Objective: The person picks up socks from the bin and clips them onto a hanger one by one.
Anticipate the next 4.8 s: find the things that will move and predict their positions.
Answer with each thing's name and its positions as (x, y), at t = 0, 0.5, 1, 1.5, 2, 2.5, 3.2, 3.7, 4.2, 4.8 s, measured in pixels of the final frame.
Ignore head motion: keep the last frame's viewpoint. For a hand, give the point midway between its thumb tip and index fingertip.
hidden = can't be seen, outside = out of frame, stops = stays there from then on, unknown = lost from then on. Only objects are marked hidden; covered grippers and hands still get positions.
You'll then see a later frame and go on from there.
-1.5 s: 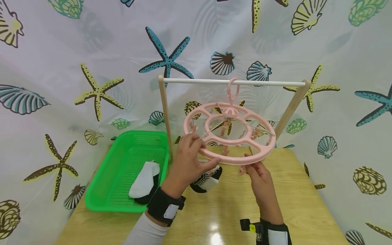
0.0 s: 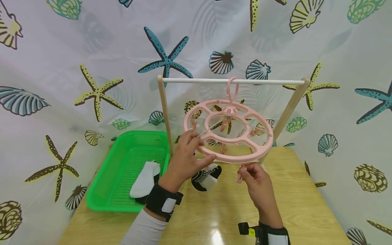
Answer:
white sock: (145, 180) (145, 180) (145, 180) (149, 178) (156, 173) (174, 162) (215, 187) (228, 194) stops
left hand: (209, 151) (189, 144) (154, 152) (150, 166) (159, 158) (174, 160) (211, 182) (226, 182) (228, 180) (228, 179)

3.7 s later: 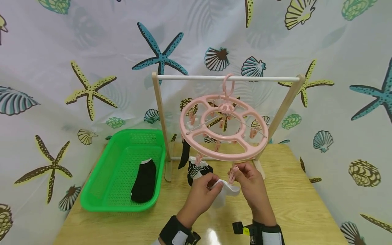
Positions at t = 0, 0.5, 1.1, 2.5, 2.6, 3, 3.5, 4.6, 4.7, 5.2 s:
white sock: (224, 192) (224, 189) (223, 190) (218, 191) (217, 192) (216, 192) (204, 176) stops
left hand: (223, 180) (224, 178) (225, 177) (222, 155) (222, 153) (220, 153) (219, 152) (212, 151) (211, 151) (208, 150)
right hand: (233, 165) (232, 165) (232, 165) (227, 166) (227, 166) (225, 166) (226, 162) (258, 162) (258, 160) (246, 156)

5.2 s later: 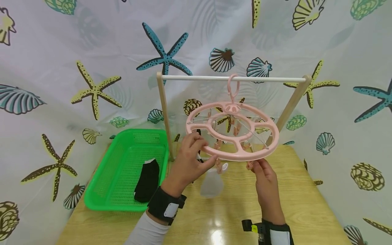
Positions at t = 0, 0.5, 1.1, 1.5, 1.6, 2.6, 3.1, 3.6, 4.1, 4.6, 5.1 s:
plain black sock: (147, 182) (147, 182) (147, 182) (147, 182) (147, 182) (147, 182) (149, 182) (151, 181) (151, 178) (161, 160) (180, 186)
left hand: (212, 151) (210, 152) (210, 150) (207, 147) (206, 147) (155, 149) (151, 164) (152, 168) (154, 161) (160, 149) (181, 177)
right hand: (250, 158) (243, 165) (243, 166) (241, 167) (241, 167) (237, 169) stops

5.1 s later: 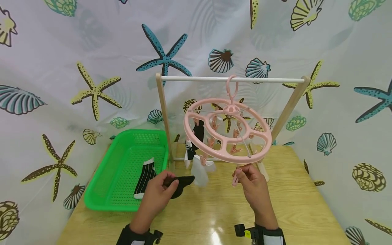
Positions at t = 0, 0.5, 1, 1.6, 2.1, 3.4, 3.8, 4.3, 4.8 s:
plain black sock: (179, 185) (214, 209) (222, 200) (226, 200) (226, 202) (221, 193) (224, 196) (225, 191) (212, 182)
left hand: (181, 177) (214, 195) (222, 187) (227, 183) (228, 180) (221, 172) (231, 160) (230, 155) (223, 153)
right hand: (235, 168) (235, 168) (235, 168) (234, 168) (233, 169) (231, 168) (231, 166) (231, 165) (227, 164)

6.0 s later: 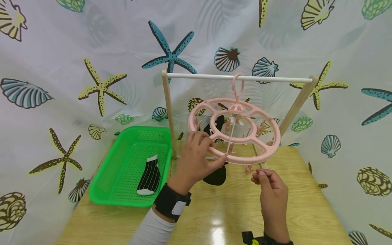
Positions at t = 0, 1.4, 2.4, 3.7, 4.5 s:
left hand: (218, 151) (211, 151) (210, 149) (163, 153) (157, 158)
right hand: (256, 167) (241, 166) stops

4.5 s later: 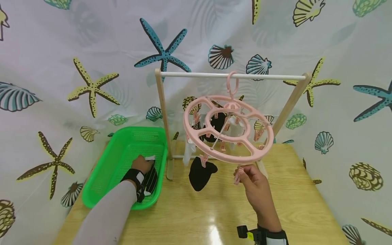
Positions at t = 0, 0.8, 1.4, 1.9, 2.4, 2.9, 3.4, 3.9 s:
black pinstriped sock with white cuff and toe: (150, 178) (154, 164) (182, 183) (207, 202) (219, 192) (221, 196) (220, 195) (219, 193)
left hand: (152, 159) (159, 151) (187, 173) (212, 191) (224, 182) (227, 177) (226, 175) (219, 177)

